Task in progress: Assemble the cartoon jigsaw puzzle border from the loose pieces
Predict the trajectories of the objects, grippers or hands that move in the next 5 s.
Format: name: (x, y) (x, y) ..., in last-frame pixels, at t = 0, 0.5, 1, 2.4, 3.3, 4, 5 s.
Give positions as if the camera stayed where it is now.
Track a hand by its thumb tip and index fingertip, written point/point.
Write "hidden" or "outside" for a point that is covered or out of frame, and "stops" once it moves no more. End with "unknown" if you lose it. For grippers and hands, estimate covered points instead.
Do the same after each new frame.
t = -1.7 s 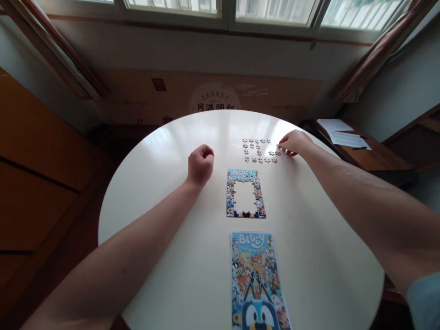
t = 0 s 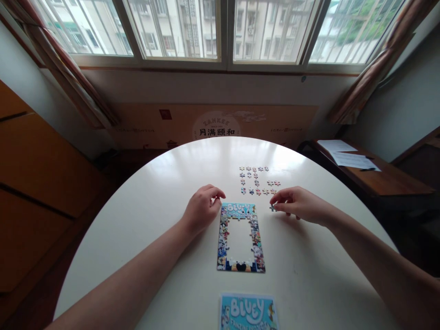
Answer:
left hand: (217, 200)/(225, 201) (233, 207)/(235, 202) (244, 217)/(243, 205) (243, 210)/(243, 197) (241, 209)/(242, 191) (240, 211)/(241, 192) (240, 213)/(242, 193)
right hand: (274, 207)/(271, 207) (269, 203)/(263, 203) (254, 197)/(247, 197) (248, 204)/(242, 199) (240, 209)/(238, 192) stops

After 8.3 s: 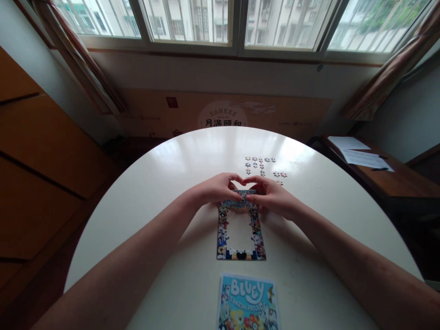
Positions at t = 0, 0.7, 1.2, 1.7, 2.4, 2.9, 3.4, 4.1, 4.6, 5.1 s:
left hand: (244, 200)/(246, 188) (239, 197)/(242, 184) (244, 195)/(244, 194) (242, 195)/(243, 197) stops
right hand: (245, 198)/(241, 185) (245, 198)/(241, 183) (245, 197)/(243, 183) (246, 198)/(242, 187) (252, 205)/(247, 208) (252, 206)/(246, 207) (252, 207)/(247, 208) (252, 206)/(247, 207) (251, 206)/(250, 209) (252, 205)/(251, 208)

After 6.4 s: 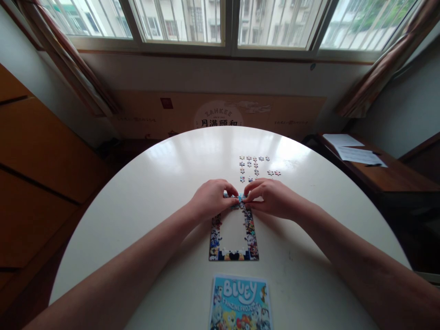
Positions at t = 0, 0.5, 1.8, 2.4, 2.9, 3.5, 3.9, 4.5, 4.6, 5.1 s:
blue and white jigsaw piece: (241, 198) (242, 199) (250, 184) (271, 163) (267, 159) stops
left hand: (239, 200)/(239, 199) (237, 195)/(236, 193) (246, 192)/(247, 178) (214, 168)/(217, 169) (217, 173)/(221, 174) (232, 228)/(236, 202) (235, 233)/(239, 204) (235, 232)/(241, 205) (236, 232)/(242, 206) (230, 185)/(232, 170)
right hand: (246, 205)/(246, 209) (246, 206)/(243, 207) (252, 182)/(251, 182) (270, 163)/(273, 164) (269, 163)/(270, 163) (254, 220)/(239, 209) (253, 223)/(239, 211) (276, 199)/(271, 191) (275, 200)/(270, 193) (277, 201)/(273, 200)

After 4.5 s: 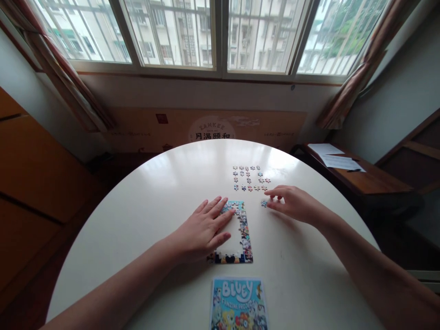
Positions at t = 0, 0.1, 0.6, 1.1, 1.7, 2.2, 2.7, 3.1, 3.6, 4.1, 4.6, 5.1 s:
light blue jigsaw piece: (264, 203) (264, 203) (266, 204) (256, 201) (240, 206) (235, 216) (234, 206) (225, 199) (231, 207) stops
left hand: (232, 237)/(236, 212) (232, 236)/(237, 212) (225, 192)/(226, 180) (221, 200)/(227, 198) (226, 207)/(230, 204) (236, 219)/(242, 214) (230, 212)/(232, 207) (221, 201)/(224, 196) (230, 208)/(233, 203) (225, 212)/(232, 210) (228, 216)/(236, 214) (227, 215)/(237, 213)
right hand: (268, 205)/(263, 197) (267, 206)/(262, 200) (269, 207)/(266, 206) (257, 204)/(256, 202) (240, 208)/(238, 198) (237, 217)/(233, 204) (243, 207)/(240, 205) (242, 207)/(236, 203) (237, 211)/(231, 212) (240, 208)/(237, 210) (238, 211)/(233, 215) (237, 212)/(230, 215)

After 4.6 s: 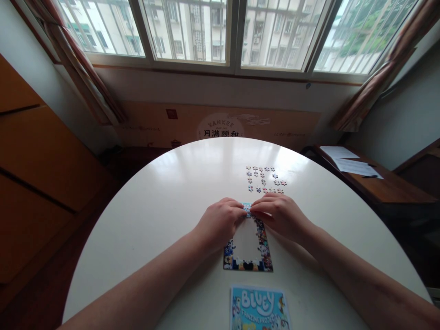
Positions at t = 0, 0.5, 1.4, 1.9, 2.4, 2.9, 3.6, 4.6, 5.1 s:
left hand: (244, 217)/(252, 216) (243, 216)/(253, 214) (244, 216)/(253, 209) (244, 215)/(251, 210) (228, 207)/(241, 201) (221, 215)/(241, 211) (227, 225)/(239, 212) (233, 241)/(237, 199) (217, 188)/(217, 185)
right hand: (255, 212)/(248, 216) (254, 213)/(246, 216) (259, 212)/(254, 217) (264, 201)/(257, 200) (265, 205)/(258, 204) (267, 232)/(255, 223) (267, 228)/(256, 222) (269, 220)/(259, 214) (304, 175)/(298, 174)

